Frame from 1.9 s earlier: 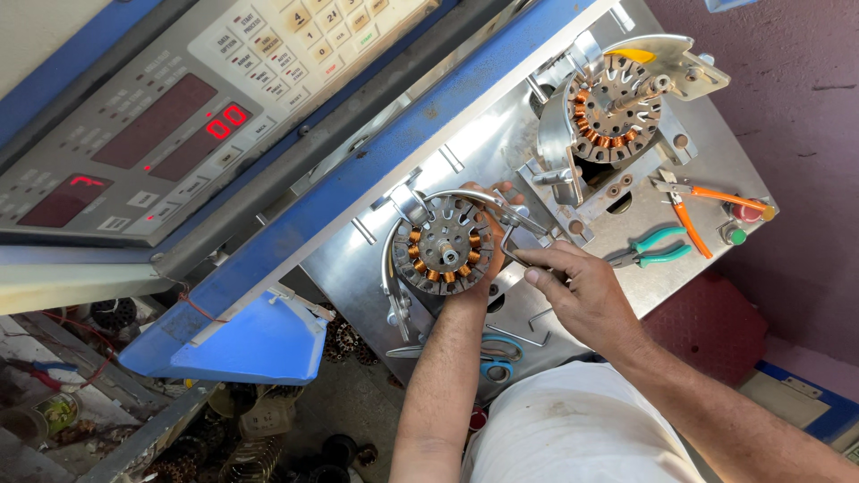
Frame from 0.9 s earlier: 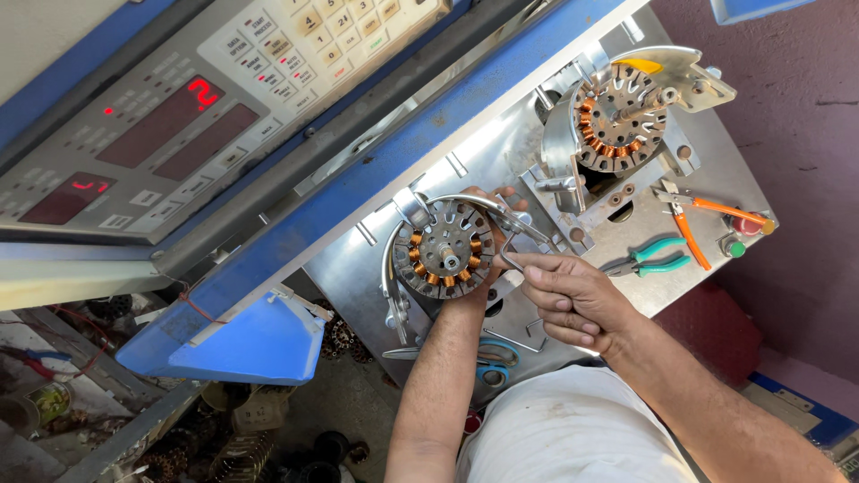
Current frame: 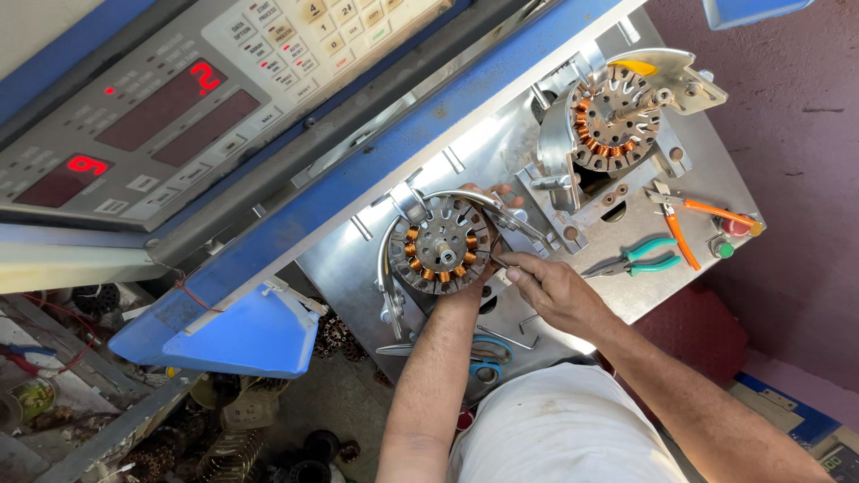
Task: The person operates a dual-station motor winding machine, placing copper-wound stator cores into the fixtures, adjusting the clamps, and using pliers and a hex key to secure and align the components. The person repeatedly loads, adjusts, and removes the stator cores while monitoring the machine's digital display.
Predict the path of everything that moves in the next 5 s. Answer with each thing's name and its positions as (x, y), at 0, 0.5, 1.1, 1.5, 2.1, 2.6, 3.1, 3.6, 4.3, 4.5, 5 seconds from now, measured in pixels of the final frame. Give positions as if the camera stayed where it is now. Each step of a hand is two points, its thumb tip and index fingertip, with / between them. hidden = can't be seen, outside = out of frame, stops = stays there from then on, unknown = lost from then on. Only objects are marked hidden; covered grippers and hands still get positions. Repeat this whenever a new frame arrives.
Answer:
metal hex key: (502, 262) (500, 254) (501, 244) (496, 237) (495, 233) (497, 241) (493, 226) (489, 209) (471, 210) (472, 213) (480, 211)
left hand: (468, 210)/(479, 189) (469, 208)/(483, 193) (466, 206)/(485, 192) (460, 206)/(478, 188) (475, 203)/(483, 198) (478, 211)/(484, 199) (471, 199)/(479, 200) (469, 204)/(479, 203) (455, 203)/(463, 204) (453, 201)/(461, 202) (448, 197)/(452, 198)
right hand: (510, 274)/(500, 259) (509, 271)/(499, 250) (515, 269)/(502, 244) (529, 275)/(504, 236) (527, 283)/(507, 232) (530, 286)/(515, 247) (515, 292)/(515, 278) (498, 221)/(503, 195) (463, 202)/(483, 197) (467, 196)/(496, 208) (465, 194)/(501, 208)

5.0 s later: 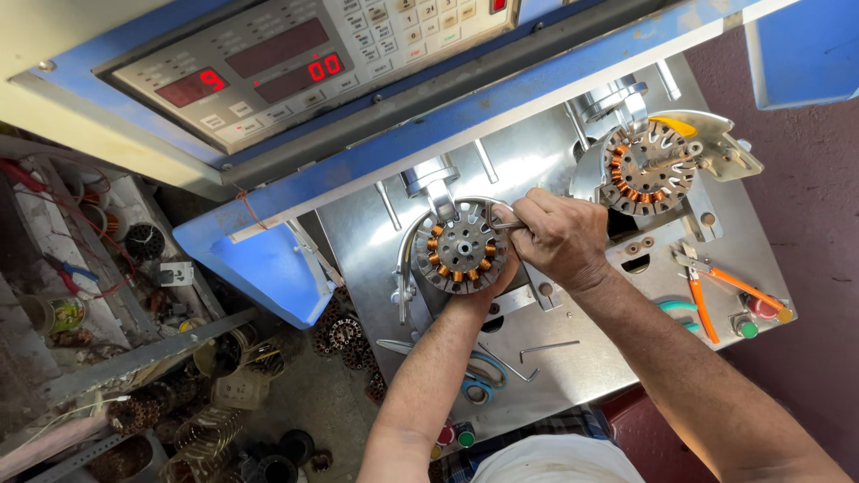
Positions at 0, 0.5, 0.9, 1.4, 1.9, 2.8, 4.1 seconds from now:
metal hex key: (507, 225) (541, 240) (512, 264) (508, 254) (505, 249) (508, 254) (495, 245)
left hand: (480, 215)/(485, 216) (480, 219)/(505, 217) (479, 225)/(502, 210) (478, 216)/(499, 209) (492, 222)/(509, 218) (494, 222)/(510, 218) (497, 217)/(509, 207)
right hand: (497, 207)/(526, 227) (538, 267)/(547, 239) (525, 300)/(515, 274) (522, 287)/(513, 261) (525, 286)/(516, 261) (518, 283)/(510, 253) (502, 281)/(504, 272)

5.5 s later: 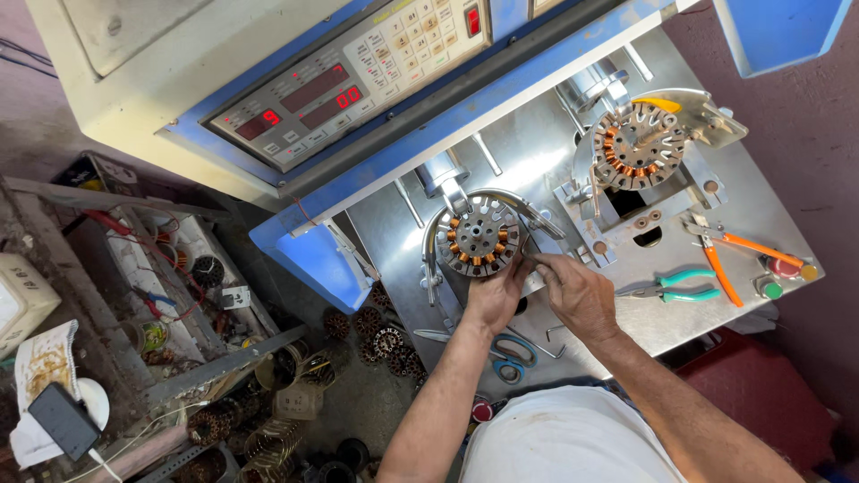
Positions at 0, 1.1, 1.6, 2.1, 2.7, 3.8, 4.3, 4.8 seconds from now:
metal hex key: (528, 259) (565, 326) (562, 320) (563, 318) (564, 319) (567, 268) (554, 245) (554, 243)
left hand: (508, 254)/(514, 237) (498, 419)/(474, 403) (504, 420)/(473, 397) (500, 418)/(476, 400) (502, 411)/(479, 400) (465, 339)/(445, 326) (463, 320)/(436, 298) (462, 321)/(437, 300)
right hand: (538, 270)/(536, 259) (578, 327)/(577, 317) (572, 324)/(577, 313) (574, 326)/(579, 314) (576, 328)/(580, 314) (561, 277)/(557, 262) (550, 250)/(542, 229) (553, 249)/(545, 229)

